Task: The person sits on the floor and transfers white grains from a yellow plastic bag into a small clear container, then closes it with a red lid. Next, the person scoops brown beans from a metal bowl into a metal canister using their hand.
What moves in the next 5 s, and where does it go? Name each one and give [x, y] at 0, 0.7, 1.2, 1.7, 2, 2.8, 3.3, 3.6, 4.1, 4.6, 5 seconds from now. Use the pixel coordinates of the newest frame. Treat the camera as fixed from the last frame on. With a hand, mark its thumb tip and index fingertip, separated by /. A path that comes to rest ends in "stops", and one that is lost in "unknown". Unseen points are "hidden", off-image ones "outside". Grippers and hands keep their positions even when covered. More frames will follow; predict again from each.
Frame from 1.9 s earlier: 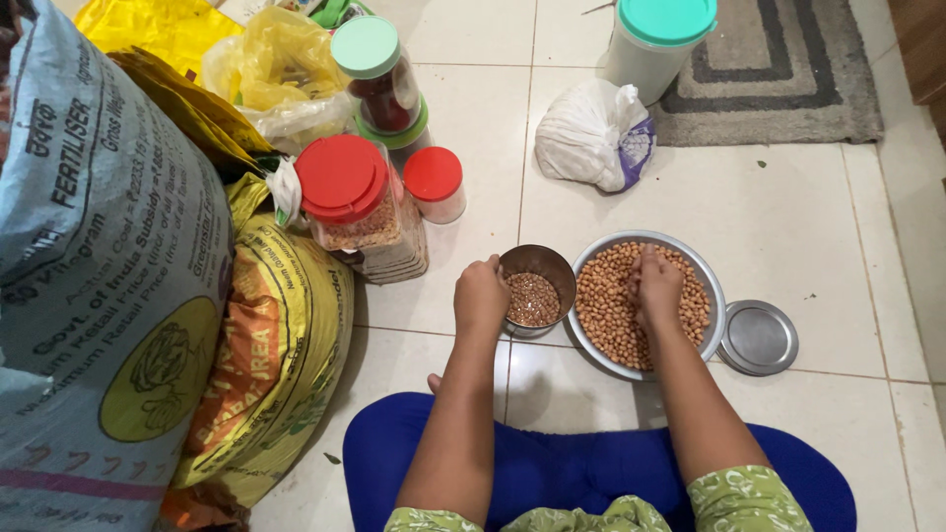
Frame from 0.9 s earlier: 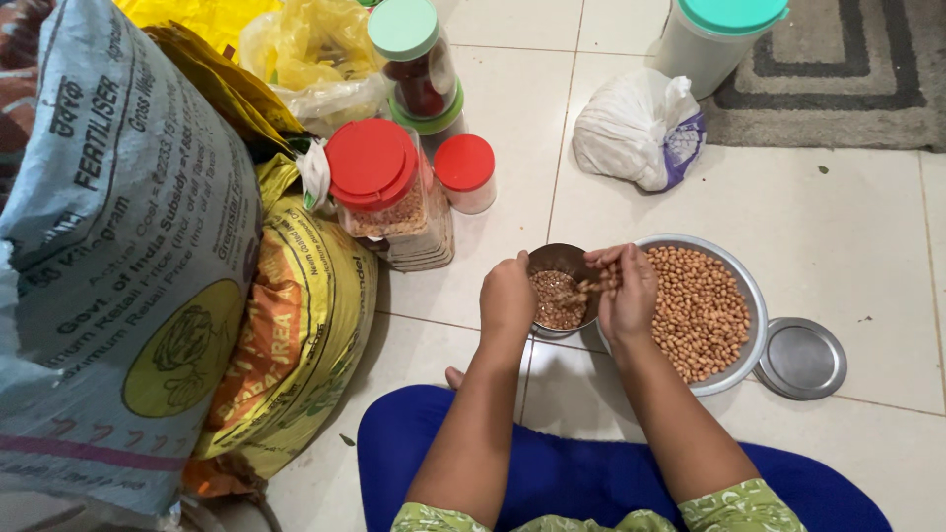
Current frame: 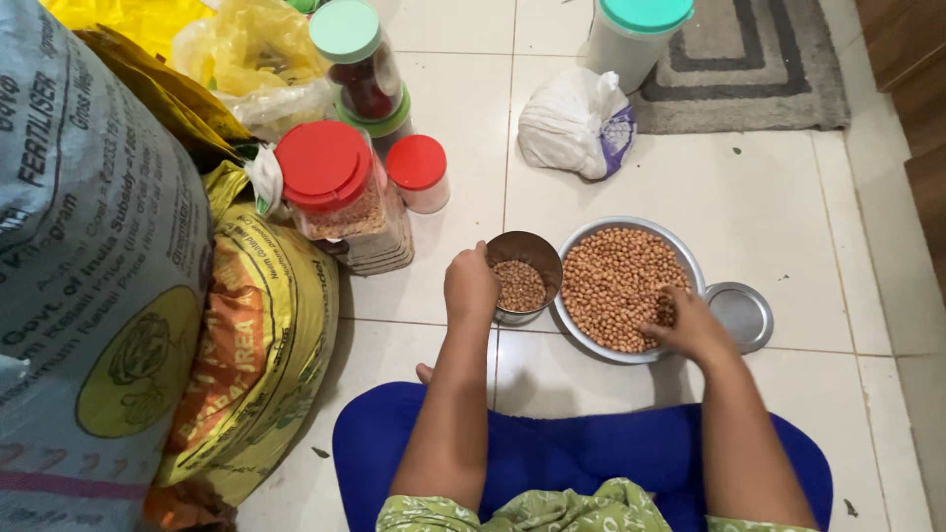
handful of brown beans: hidden hidden [635, 283] [648, 286] [642, 274] [530, 275] hidden hidden hidden [624, 266] [636, 275]
right hand: [638, 327]/[662, 284] [614, 310]/[622, 275] [626, 279]/[625, 273] [656, 269]/[647, 270] [647, 252]/[640, 255] [551, 234]/[537, 240] [556, 252]/[545, 246] [608, 258]/[623, 239] [588, 273]/[595, 265] [607, 258]/[612, 253] [648, 250]/[637, 257]

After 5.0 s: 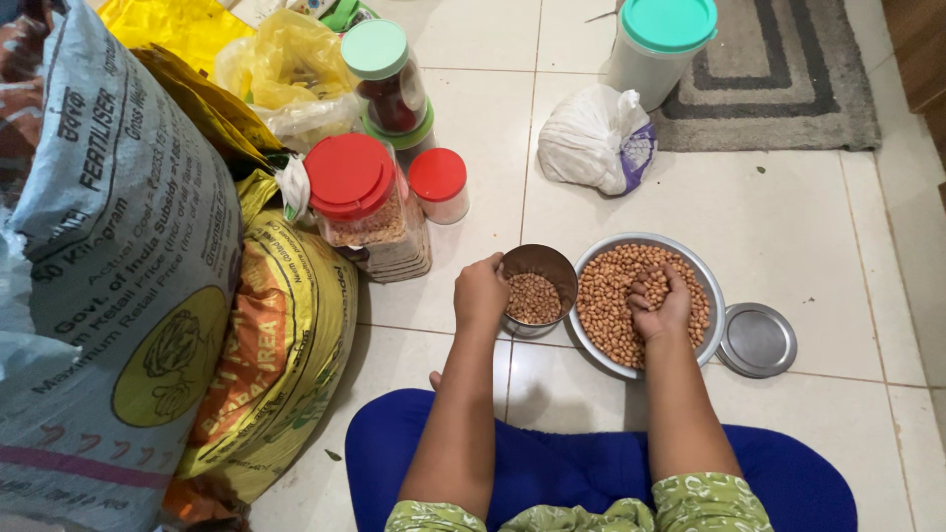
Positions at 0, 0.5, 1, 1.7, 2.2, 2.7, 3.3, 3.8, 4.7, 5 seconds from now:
handful of brown beans: [653, 288] [624, 266] [570, 272] hidden hidden hidden hidden [663, 304] [646, 287] [591, 269]
right hand: [666, 264]/[655, 270] [639, 242]/[626, 248] [594, 240]/[579, 244] [610, 256]/[613, 254] [599, 311]/[598, 299] [636, 336]/[670, 294] [624, 308]/[638, 282] [677, 276]/[659, 284] [659, 264]/[651, 267] [612, 243]/[597, 248]

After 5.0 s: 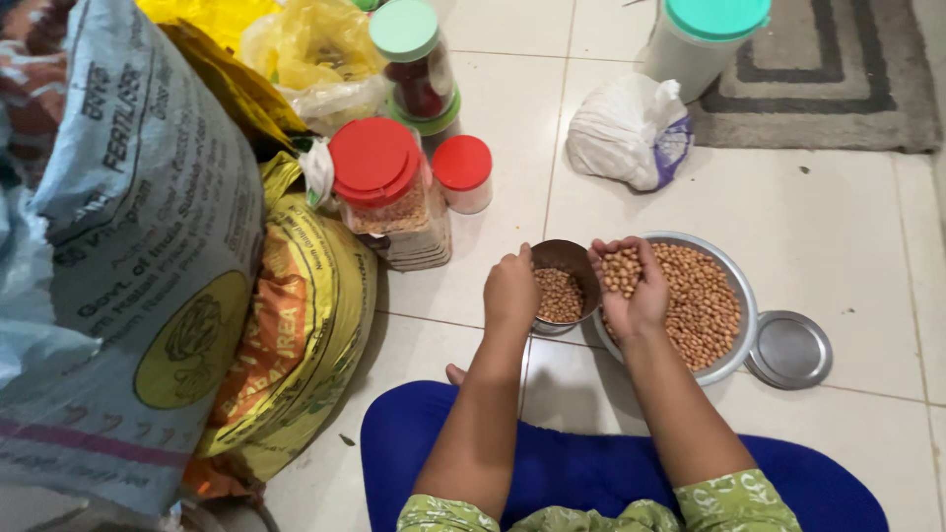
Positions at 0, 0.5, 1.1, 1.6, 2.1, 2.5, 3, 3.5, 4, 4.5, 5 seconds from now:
handful of brown beans: [621, 270] hidden hidden hidden [677, 292] [681, 291] [666, 269] [599, 265] hidden hidden hidden
right hand: [644, 244]/[628, 249] [615, 255]/[595, 252] [631, 279]/[655, 267] [643, 275]/[649, 270] [691, 271]/[677, 268] [699, 269]/[685, 268] [679, 245]/[671, 255] [623, 235]/[610, 237] [631, 241]/[620, 241] [682, 334]/[708, 298] [619, 338]/[651, 281]

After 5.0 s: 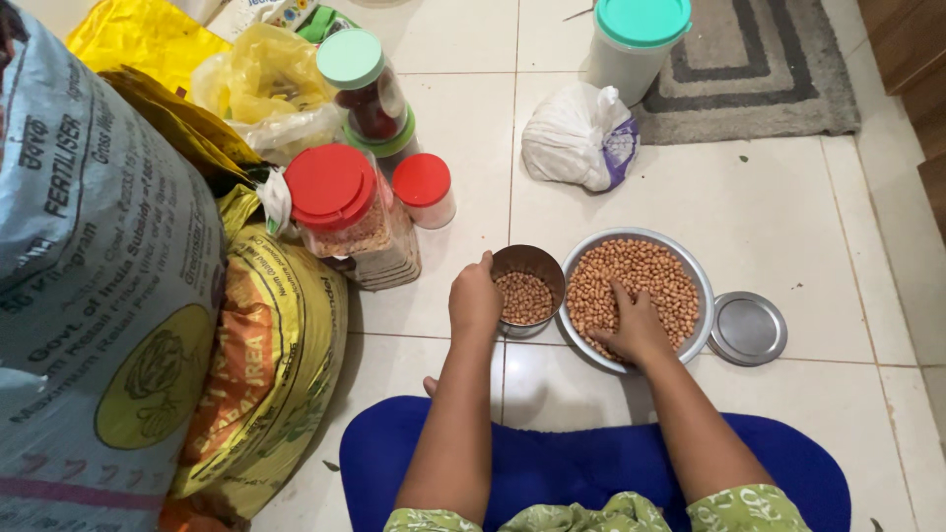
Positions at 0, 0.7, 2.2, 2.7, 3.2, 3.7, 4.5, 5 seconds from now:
handful of brown beans: hidden [637, 289] [566, 273] hidden hidden hidden [608, 261] [546, 270]
right hand: [590, 336]/[615, 277] [627, 285]/[629, 277] [593, 242]/[575, 247] [581, 245]/[565, 248] [572, 287]/[582, 270] [588, 271]/[597, 283] [628, 230]/[615, 248] [571, 237]/[557, 239]

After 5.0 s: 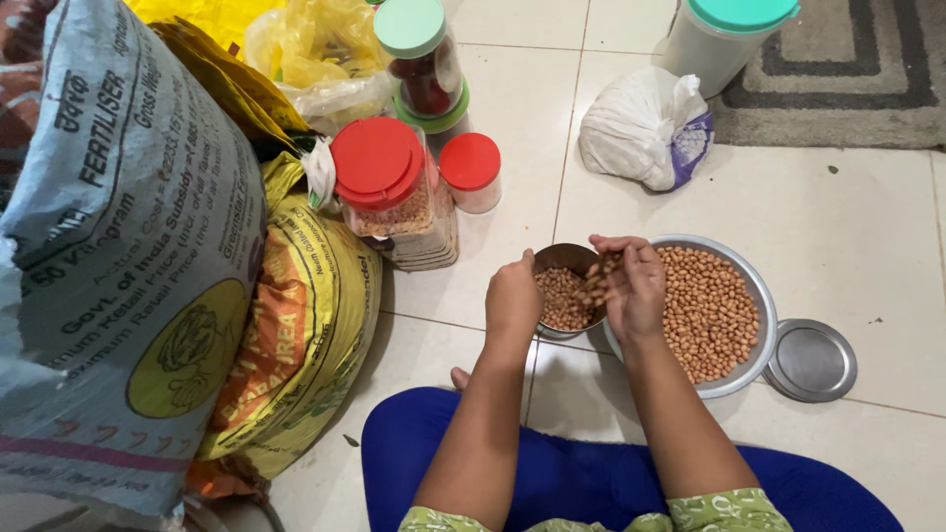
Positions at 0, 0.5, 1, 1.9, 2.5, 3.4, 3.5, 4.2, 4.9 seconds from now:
handful of brown beans: [599, 279] hidden hidden [698, 305] [687, 284] hidden hidden hidden [696, 296]
right hand: [631, 246]/[615, 247] [679, 286]/[700, 274] [647, 314]/[683, 288] [714, 280]/[699, 285] [706, 259]/[698, 269] [649, 252]/[631, 256] [665, 259]/[659, 264] [637, 312]/[657, 278] [715, 272]/[698, 275]

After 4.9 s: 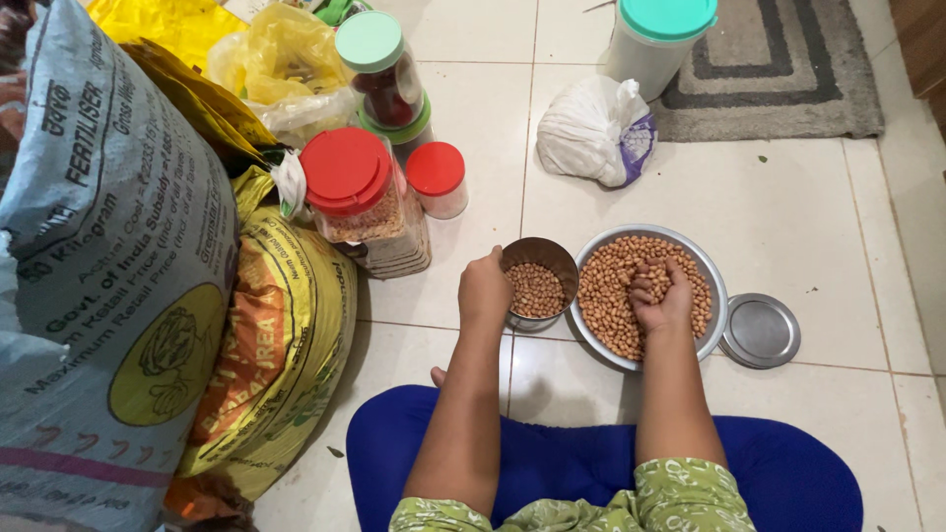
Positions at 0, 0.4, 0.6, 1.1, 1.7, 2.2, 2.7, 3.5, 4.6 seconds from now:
handful of brown beans: [655, 279] [647, 277] [635, 267] [590, 260] [543, 275] hidden hidden [657, 293] [588, 265]
right hand: [670, 256]/[654, 260] [654, 256]/[646, 254] [650, 248]/[644, 247] [617, 231]/[600, 237] [578, 246]/[561, 247] [648, 349]/[670, 298] [609, 318]/[629, 273] [668, 275]/[661, 280] [616, 238]/[597, 241]

